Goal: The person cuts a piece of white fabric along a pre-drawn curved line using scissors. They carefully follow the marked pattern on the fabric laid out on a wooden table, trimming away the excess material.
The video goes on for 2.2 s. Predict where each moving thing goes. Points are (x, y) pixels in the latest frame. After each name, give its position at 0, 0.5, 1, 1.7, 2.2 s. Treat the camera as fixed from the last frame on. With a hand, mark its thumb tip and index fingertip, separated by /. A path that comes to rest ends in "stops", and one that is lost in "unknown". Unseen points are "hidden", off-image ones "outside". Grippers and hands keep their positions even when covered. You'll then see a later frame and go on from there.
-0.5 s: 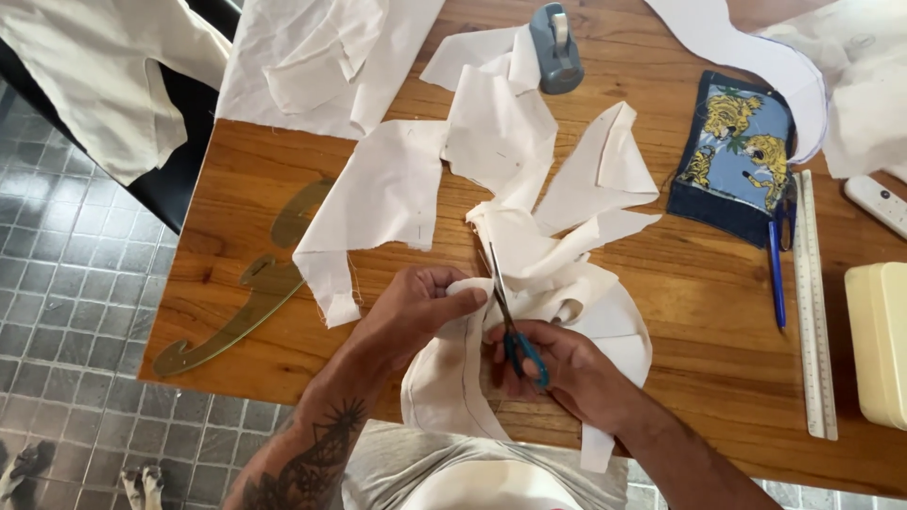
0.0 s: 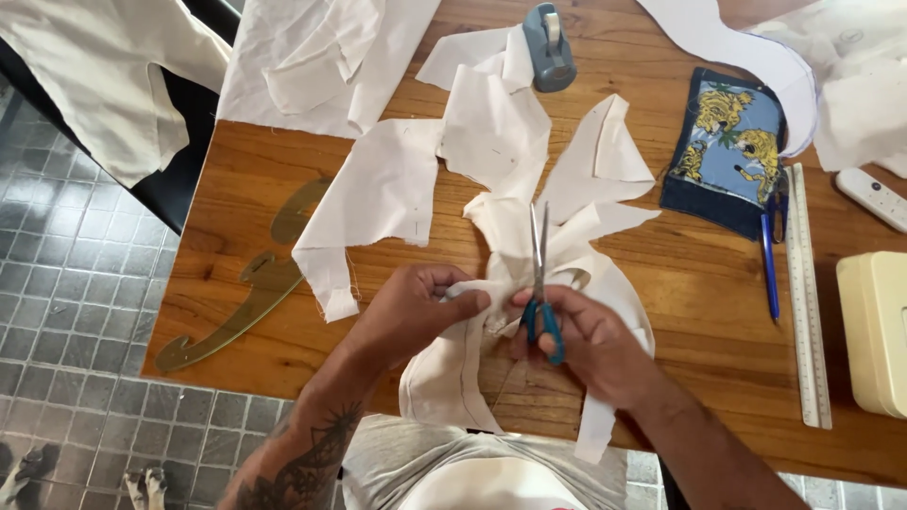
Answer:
blue-handled scissors: (540, 297) (558, 297) (612, 323) (592, 166) (597, 174)
curved white fabric piece with drawn lines: (446, 361) (463, 362) (464, 349) (467, 323) (499, 328)
crumpled white fabric offcut with long tail: (564, 276) (569, 263) (574, 278) (638, 170) (642, 188)
left hand: (487, 300)/(481, 299) (512, 321)/(500, 293) (497, 288)/(496, 281) (511, 234)/(511, 226) (544, 348)/(521, 274)
right hand: (538, 336)/(519, 291) (553, 327)/(529, 286) (567, 350)/(570, 292) (575, 192)/(578, 191) (754, 304)/(761, 306)

